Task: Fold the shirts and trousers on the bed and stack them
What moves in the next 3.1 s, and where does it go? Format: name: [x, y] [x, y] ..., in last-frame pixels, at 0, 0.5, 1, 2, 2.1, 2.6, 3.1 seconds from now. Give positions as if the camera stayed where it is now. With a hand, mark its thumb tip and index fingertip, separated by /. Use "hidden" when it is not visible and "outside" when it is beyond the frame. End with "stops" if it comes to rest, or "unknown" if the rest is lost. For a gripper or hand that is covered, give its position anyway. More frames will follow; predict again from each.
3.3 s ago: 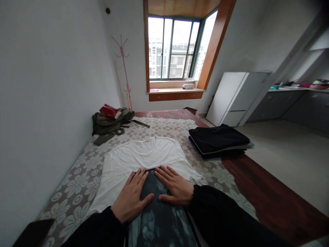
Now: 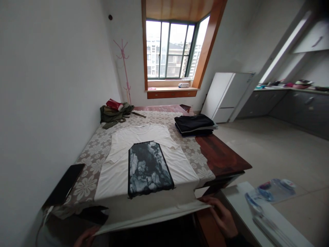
white T-shirt with dark print: [148, 175] [146, 177] [142, 154] [143, 150] [144, 147] stops
right hand: [210, 208]/[206, 207] [231, 178]/[228, 175] [171, 123]/[172, 124] [164, 124]/[164, 121] [170, 135]/[171, 135] [182, 157]/[183, 158] [185, 152]/[186, 156]

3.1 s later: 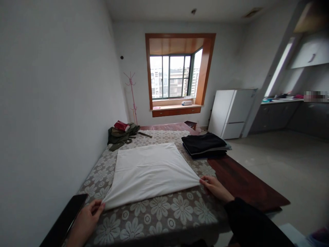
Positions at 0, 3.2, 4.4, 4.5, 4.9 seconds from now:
left hand: [104, 204]/[105, 206] [117, 158]/[116, 160] [149, 174]/[150, 163] [149, 174]/[149, 163] [144, 171]/[144, 161]

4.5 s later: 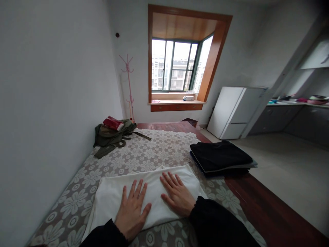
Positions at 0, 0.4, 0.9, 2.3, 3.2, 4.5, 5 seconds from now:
left hand: [148, 205]/[148, 185] [140, 197]/[141, 180] [117, 183]/[117, 175] [103, 182]/[104, 180] [103, 189]/[109, 175] [150, 213]/[151, 189] [105, 213]/[102, 196]
right hand: [162, 197]/[160, 178] [166, 191]/[166, 174] [188, 171]/[187, 163] [188, 170]/[184, 165] [192, 179]/[184, 166] [156, 216]/[152, 187] [156, 217]/[153, 188]

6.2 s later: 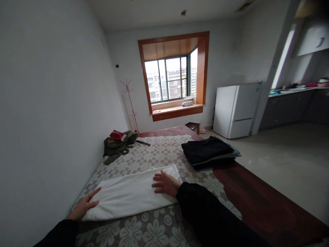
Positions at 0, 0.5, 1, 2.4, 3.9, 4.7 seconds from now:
white T-shirt with dark print: [136, 192] [150, 183] [155, 187] [160, 187] [159, 187] [165, 166]
left hand: [98, 201]/[102, 191] [134, 163]/[132, 147] [146, 189]/[149, 179] [146, 193]/[145, 180] [148, 195]/[143, 180] [146, 192]/[142, 182]
right hand: [161, 168]/[155, 175] [166, 161]/[155, 166] [165, 186]/[157, 165] [179, 184]/[172, 165] [173, 183]/[179, 180] [169, 156]/[162, 150]

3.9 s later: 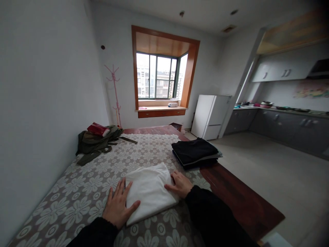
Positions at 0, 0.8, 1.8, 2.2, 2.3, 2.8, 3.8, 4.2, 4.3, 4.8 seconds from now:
white T-shirt with dark print: [150, 191] [163, 167] [187, 143] [189, 145] [189, 144] [192, 148] [194, 145] [193, 146] [194, 146] [196, 148]
right hand: [166, 185]/[170, 181] [167, 157]/[158, 149] [198, 135]/[189, 130] [200, 138]/[192, 129] [202, 139]/[194, 129] [204, 143]/[196, 133] [184, 159]/[184, 159] [183, 161]/[183, 163] [182, 160]/[183, 162] [174, 152]/[173, 144]

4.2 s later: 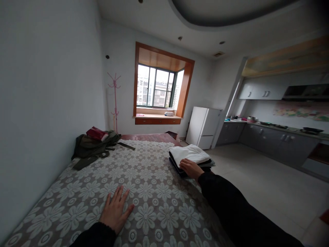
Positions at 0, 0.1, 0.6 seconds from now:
right hand: [181, 168]/[180, 170] [179, 167]/[180, 169] [171, 159]/[171, 151]

